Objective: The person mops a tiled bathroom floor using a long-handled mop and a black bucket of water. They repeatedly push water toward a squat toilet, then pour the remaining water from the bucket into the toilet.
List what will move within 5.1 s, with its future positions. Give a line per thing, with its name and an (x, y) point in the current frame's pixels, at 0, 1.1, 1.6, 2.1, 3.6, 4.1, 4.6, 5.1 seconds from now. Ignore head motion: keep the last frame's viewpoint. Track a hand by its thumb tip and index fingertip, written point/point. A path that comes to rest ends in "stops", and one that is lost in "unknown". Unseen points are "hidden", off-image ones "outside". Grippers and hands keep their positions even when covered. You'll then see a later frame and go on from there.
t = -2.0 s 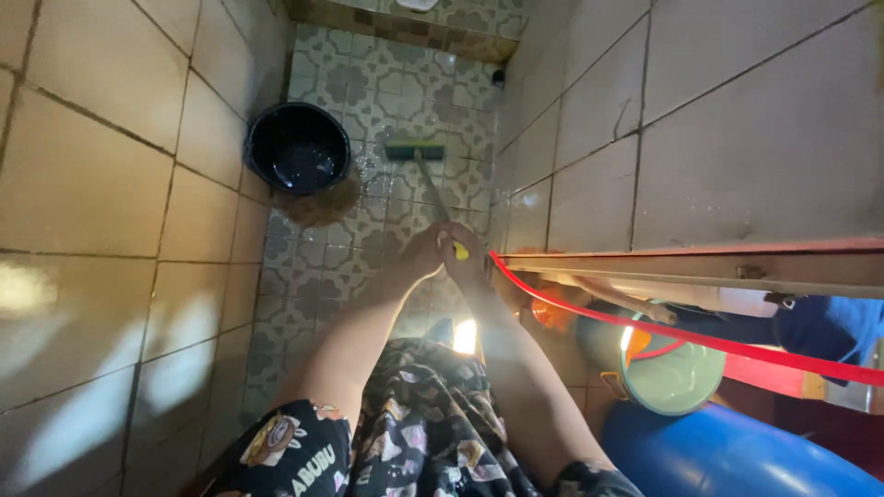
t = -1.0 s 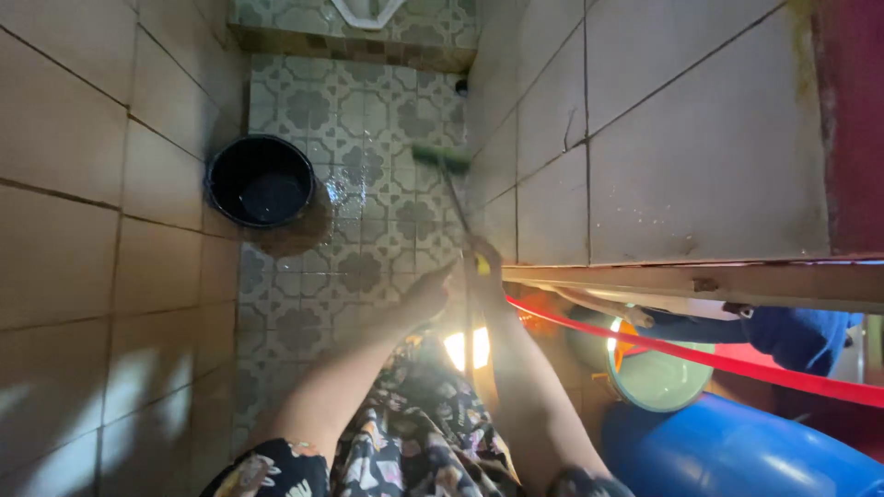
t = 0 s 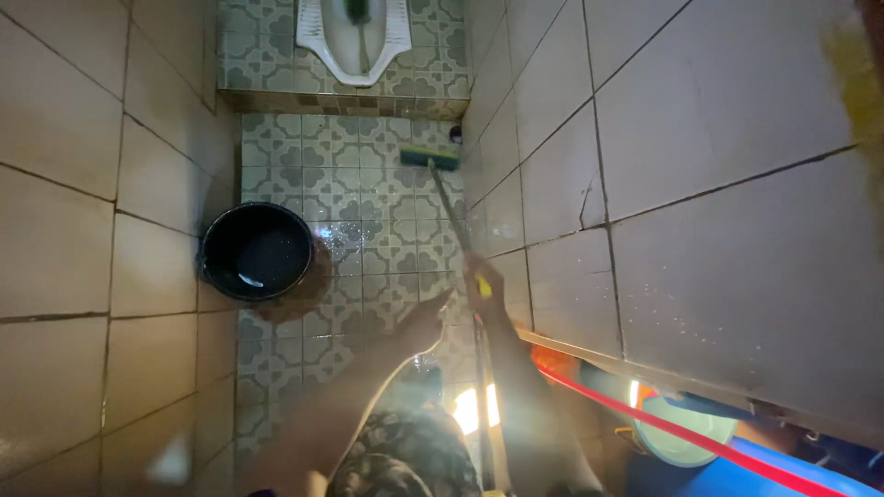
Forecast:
long-handled mop with yellow grip: (449, 210) (445, 212) (401, 244) (385, 259) (235, 189) (206, 195) (194, 217) (198, 220)
left hand: (437, 323)/(449, 292) (428, 298)/(441, 271) (433, 306)/(454, 295) (410, 308)/(406, 302) (307, 248)/(286, 229) (217, 236)/(208, 231) (182, 272)/(179, 276) (170, 283)/(171, 285)
right hand: (461, 279)/(465, 265) (457, 311)/(476, 320) (453, 339)/(454, 344) (403, 268)/(397, 264) (254, 254)/(242, 235) (331, 275)/(323, 265) (315, 275)/(307, 267) (313, 268)/(318, 269)

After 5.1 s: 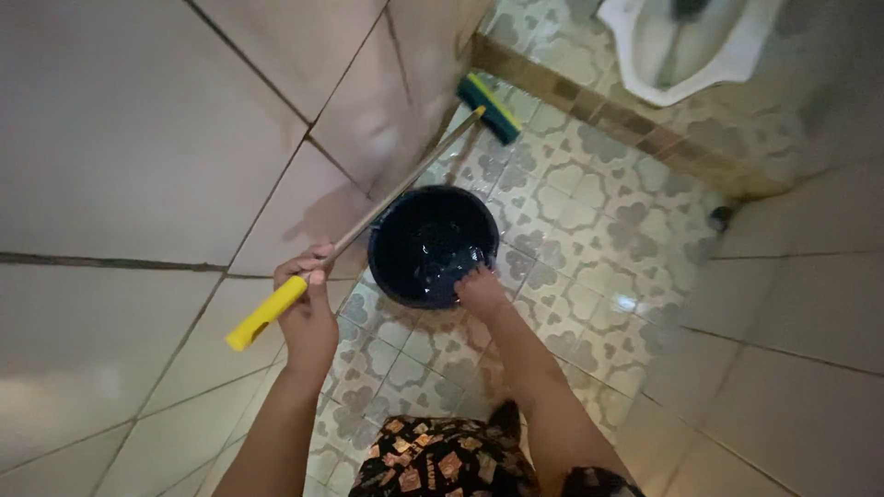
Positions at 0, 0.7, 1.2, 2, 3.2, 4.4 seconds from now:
long-handled mop with yellow grip: (394, 196) (460, 165) (478, 8) outside outside outside
black plastic bucket: (432, 247) (692, 241) outside outside outside (559, 220)
left hand: (316, 267)/(315, 268) (434, 210)/(429, 206) (541, 12)/(514, 34) outside outside outside
right hand: (461, 288)/(465, 292) (646, 300)/(658, 288) (824, 106)/(788, 109) outside outside (609, 260)/(588, 243)

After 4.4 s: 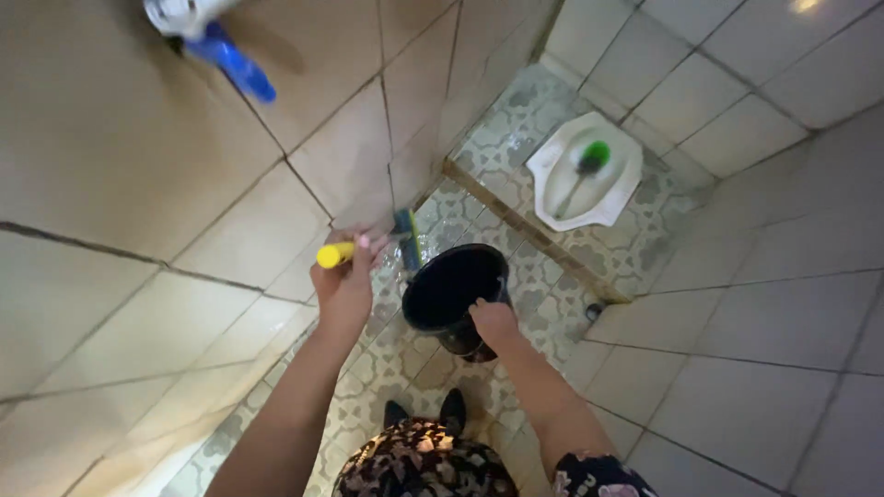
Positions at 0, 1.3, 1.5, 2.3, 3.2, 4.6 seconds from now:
long-handled mop with yellow grip: (384, 240) (429, 247) (438, 249) (590, 198) (630, 93) (671, 47)
black plastic bucket: (457, 297) (359, 329) stops
left hand: (371, 237)/(372, 236) (438, 270)/(437, 264) (442, 266)/(451, 269) (611, 246)/(626, 233) (643, 147)/(634, 153) (667, 131)/(677, 105)
right hand: (484, 323)/(475, 311) (413, 291)/(431, 250) (430, 265)/(428, 264) (635, 239)/(631, 265) (626, 136)/(632, 157) (721, 88)/(708, 106)

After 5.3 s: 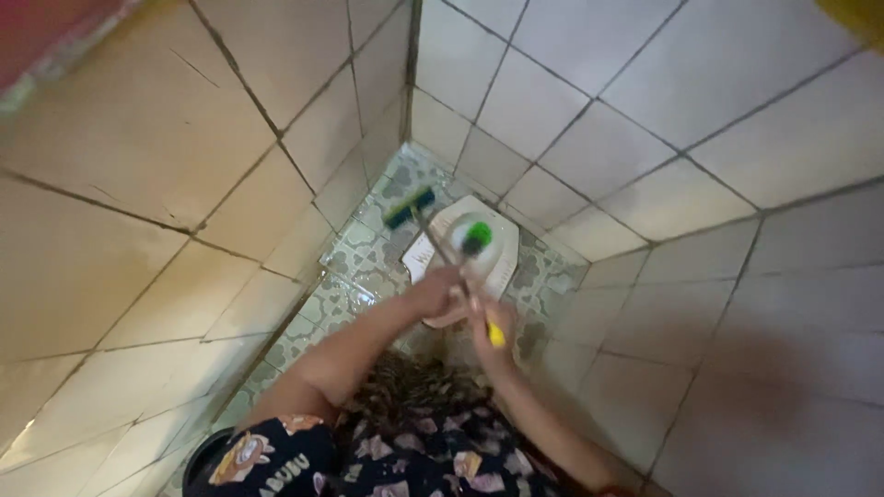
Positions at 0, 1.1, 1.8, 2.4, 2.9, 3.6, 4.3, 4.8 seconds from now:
long-handled mop with yellow grip: (442, 254) (449, 214) (446, 283) (435, 253) (416, 259) (380, 321) (349, 302) (372, 301)
left hand: (459, 298)/(468, 279) (460, 287)/(465, 258) (470, 313)/(476, 273) (467, 324)/(466, 288) (458, 312)/(449, 299) (434, 352)/(441, 326) (386, 344)/(399, 334) (408, 356)/(416, 331)
right hand: (473, 296)/(470, 318) (498, 259)/(493, 259) (503, 319)/(500, 337) (503, 309)/(494, 310) (469, 304)/(471, 310) (439, 364)/(441, 384) (397, 359)/(404, 364) (420, 355)/(420, 356)

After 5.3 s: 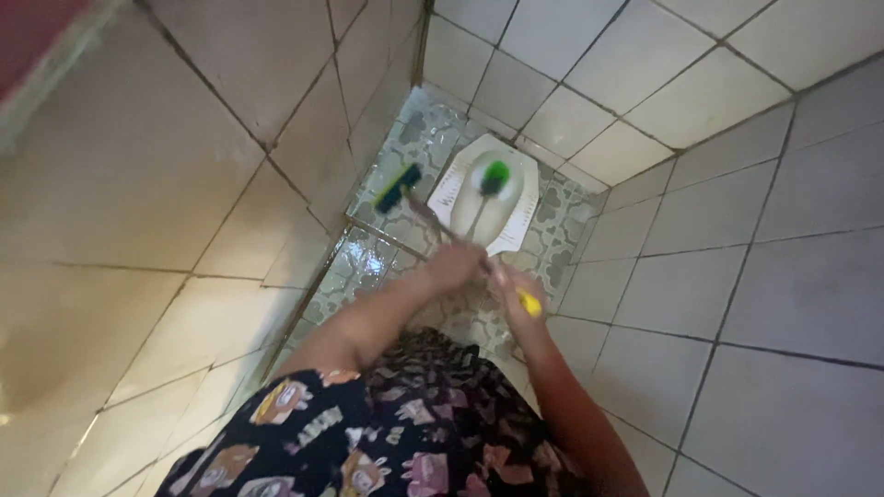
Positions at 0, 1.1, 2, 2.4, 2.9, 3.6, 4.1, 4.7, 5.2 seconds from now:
long-handled mop with yellow grip: (442, 229) (465, 236) (435, 251) (439, 249) (458, 256) (451, 196) (476, 177) (472, 174) (468, 181)
left hand: (480, 262)/(478, 262) (497, 281)/(506, 265) (481, 278)/(486, 270) (479, 263)/(481, 263) (491, 261)/(489, 279) (481, 252)/(486, 232) (490, 225)/(492, 210) (492, 225)/(497, 221) (493, 208)/(492, 208)
right hand: (497, 276)/(494, 276) (520, 284)/(520, 303) (512, 282)/(514, 293) (511, 272)/(519, 290) (511, 283)/(517, 309) (487, 253)/(483, 264) (494, 224)/(488, 231) (500, 210)/(486, 236) (495, 206)/(487, 224)

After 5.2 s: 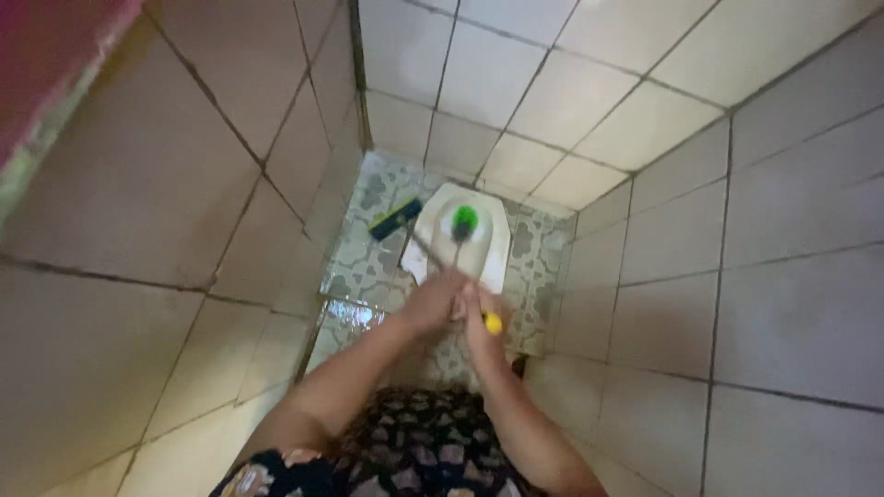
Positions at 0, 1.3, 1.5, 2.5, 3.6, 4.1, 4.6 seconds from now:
long-handled mop with yellow grip: (434, 257) (428, 248) (422, 221) (548, 420) (568, 293) (577, 272) (572, 271)
left hand: (464, 278)/(465, 274) (452, 280)/(451, 265) (438, 279)/(436, 261) (556, 463)/(567, 454) (563, 345)/(570, 330) (577, 316)/(576, 311) (577, 324)/(567, 317)
right hand: (465, 282)/(460, 300) (445, 275)/(447, 293) (431, 265)/(438, 283) outside (568, 344)/(561, 358) (581, 314)/(568, 326) (573, 324)/(561, 329)

